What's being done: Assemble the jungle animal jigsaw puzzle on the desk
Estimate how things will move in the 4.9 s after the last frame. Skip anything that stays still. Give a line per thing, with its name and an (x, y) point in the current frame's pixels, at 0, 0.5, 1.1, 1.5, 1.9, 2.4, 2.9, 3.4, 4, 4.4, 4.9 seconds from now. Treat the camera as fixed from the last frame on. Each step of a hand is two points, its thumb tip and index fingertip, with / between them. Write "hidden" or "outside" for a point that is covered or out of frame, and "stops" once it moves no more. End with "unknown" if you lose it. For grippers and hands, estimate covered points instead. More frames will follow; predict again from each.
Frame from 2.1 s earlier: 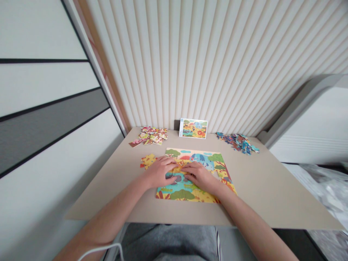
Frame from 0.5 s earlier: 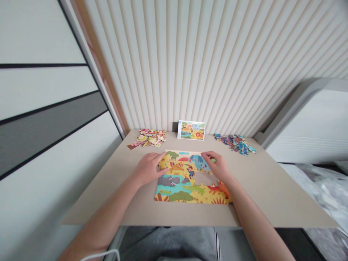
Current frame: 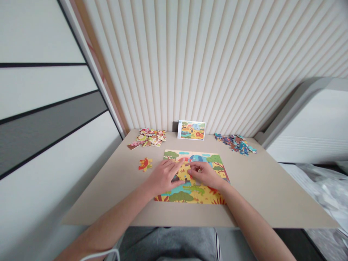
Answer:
orange lion mane puzzle piece: (145, 165) (145, 165) (145, 165) (145, 165) (145, 165) (145, 165) (149, 163) (149, 166) (151, 165) (161, 169) (192, 185)
yellow puzzle piece: (184, 171) (222, 159) (205, 174) (202, 176) (200, 177) (199, 178) (200, 178) (200, 178) (200, 178) (200, 178) hidden
left hand: (183, 181)/(185, 159) (178, 177)/(181, 175) (185, 200)/(191, 197) (185, 200)/(191, 197) (186, 200)/(196, 187) (187, 200)/(197, 187) (150, 160)/(152, 154) (153, 163)/(151, 159) (156, 165)/(153, 161) (165, 159)/(162, 162) (188, 184)/(191, 179)
right hand: (189, 170)/(186, 167) (226, 158)/(225, 153) (209, 172)/(206, 169) (206, 176)/(203, 172) (204, 176)/(202, 172) (204, 177)/(200, 178) (217, 164)/(214, 165) (220, 162)/(218, 163) (220, 162)/(218, 163) (217, 164)/(214, 165) (201, 182)/(197, 184)

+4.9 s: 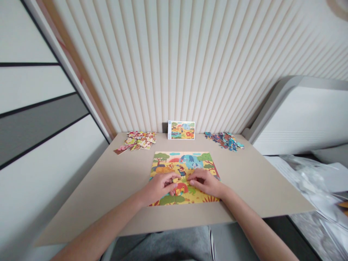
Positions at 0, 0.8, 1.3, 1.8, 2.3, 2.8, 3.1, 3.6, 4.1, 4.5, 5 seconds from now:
orange lion mane puzzle piece: (181, 186) (203, 179) (203, 179) (202, 179) (202, 175) stops
left hand: (178, 185)/(181, 180) (174, 184)/(181, 181) (183, 188)/(186, 181) (199, 190)/(205, 181) (181, 176)/(186, 167) (174, 176)/(178, 163) (181, 187)/(189, 174) (176, 177)/(179, 163) (175, 178)/(181, 166) (162, 167)/(166, 156) (169, 167)/(172, 155)
right hand: (191, 182)/(188, 184) (207, 173)/(212, 180) (205, 175)/(213, 179) (205, 172)/(214, 179) (212, 164)/(209, 163) (209, 165)/(206, 161) (210, 164)/(204, 160) (198, 170)/(194, 162) (193, 177)/(188, 164) (196, 170)/(194, 158) (200, 156)/(198, 149)

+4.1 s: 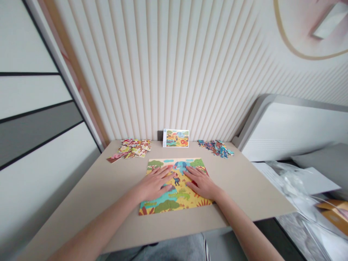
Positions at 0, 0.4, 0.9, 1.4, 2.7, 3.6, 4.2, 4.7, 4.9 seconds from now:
jungle animal jigsaw puzzle: (177, 183) (178, 182) (179, 178) (179, 178) (180, 178) (179, 179) (179, 179) (179, 179) (182, 178)
left hand: (170, 186)/(176, 174) (158, 175)/(161, 164) (164, 175)/(167, 162) (166, 178)/(172, 171) (162, 178)/(164, 164) (163, 180)/(165, 165) (162, 180)/(165, 164) (162, 180)/(165, 164) (165, 178)/(168, 163)
right hand: (188, 184)/(183, 172) (190, 177)/(189, 166) (194, 163)/(192, 156) (191, 169)/(190, 159) (193, 171)/(190, 161) (198, 165)/(196, 159) (213, 153)/(213, 150) unknown

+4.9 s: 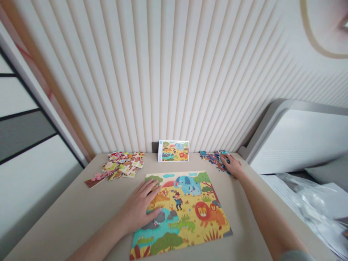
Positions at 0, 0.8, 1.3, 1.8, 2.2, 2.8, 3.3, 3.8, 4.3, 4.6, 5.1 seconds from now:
jungle animal jigsaw puzzle: (181, 206) (182, 193) (181, 188) (181, 188) (181, 188) (180, 189) (174, 194) (168, 200) (163, 204) stops
pile of blue and purple puzzle pieces: (218, 159) (218, 159) (218, 159) (218, 159) (218, 159) (220, 161) (219, 160) (224, 169) (222, 174) (223, 177) (224, 185)
left hand: (159, 208)/(163, 186) (144, 218)/(152, 191) (138, 220)/(143, 194) (109, 252)/(117, 229) (110, 254)/(117, 231) (144, 215)/(152, 195) unknown
right hand: (223, 158)/(226, 154) (207, 198)/(203, 181) (214, 200)/(210, 183) (233, 221)/(229, 205) (233, 217)/(229, 202) (222, 154)/(225, 150) (219, 165)/(218, 157) (222, 156)/(222, 151) (212, 166)/(208, 160) (208, 164)/(206, 153) (207, 173)/(203, 162)

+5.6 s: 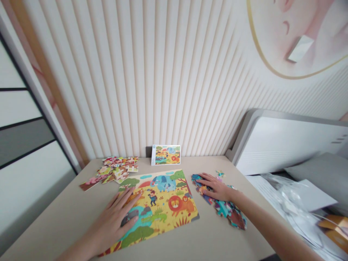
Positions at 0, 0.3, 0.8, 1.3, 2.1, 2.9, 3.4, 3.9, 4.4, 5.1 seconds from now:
jungle animal jigsaw puzzle: (155, 204) (155, 203) (155, 204) (155, 203) hidden (155, 203) (157, 201) (157, 199) (158, 196) (166, 183)
jungle reference picture card: (166, 155) (166, 155) (166, 155) (166, 155) (166, 155) (166, 155) (166, 155) (166, 155) (177, 144) (200, 188)
pile of blue and purple puzzle pieces: (220, 199) (224, 204) (224, 202) (221, 202) hidden (229, 206) (230, 205) (238, 205) stops
right hand: (205, 193)/(197, 181) (208, 199)/(199, 186) (217, 177)/(214, 172) (199, 189)/(197, 176) unknown

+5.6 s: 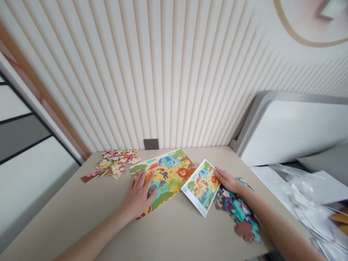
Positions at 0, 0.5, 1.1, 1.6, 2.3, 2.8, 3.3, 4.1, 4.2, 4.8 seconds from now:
jungle animal jigsaw puzzle: (166, 177) (171, 176) (175, 173) (178, 169) (181, 167) stops
jungle reference picture card: (202, 186) (208, 184) (211, 184) (221, 169) (239, 156) (228, 157) (182, 181) (161, 180) stops
pile of blue and purple puzzle pieces: (237, 207) (237, 207) (237, 207) (237, 207) (237, 207) (237, 207) (238, 203) (230, 201) (228, 203) (212, 207)
left hand: (156, 189)/(153, 175) (163, 187)/(159, 173) (166, 183)/(164, 169) (169, 178)/(168, 165) (171, 174)/(170, 162) (172, 174)/(171, 161) (173, 182)/(179, 172) (167, 201)/(172, 184) (179, 220)/(185, 196) outside/(204, 221)
right hand: (214, 173)/(209, 173) (220, 173)/(215, 175) (225, 174)/(220, 176) (236, 165)/(230, 163) (250, 161)/(245, 158) (245, 160)/(241, 159) (217, 178)/(215, 172) (226, 211)/(235, 197) (221, 211)/(232, 198) (209, 229)/(208, 208)

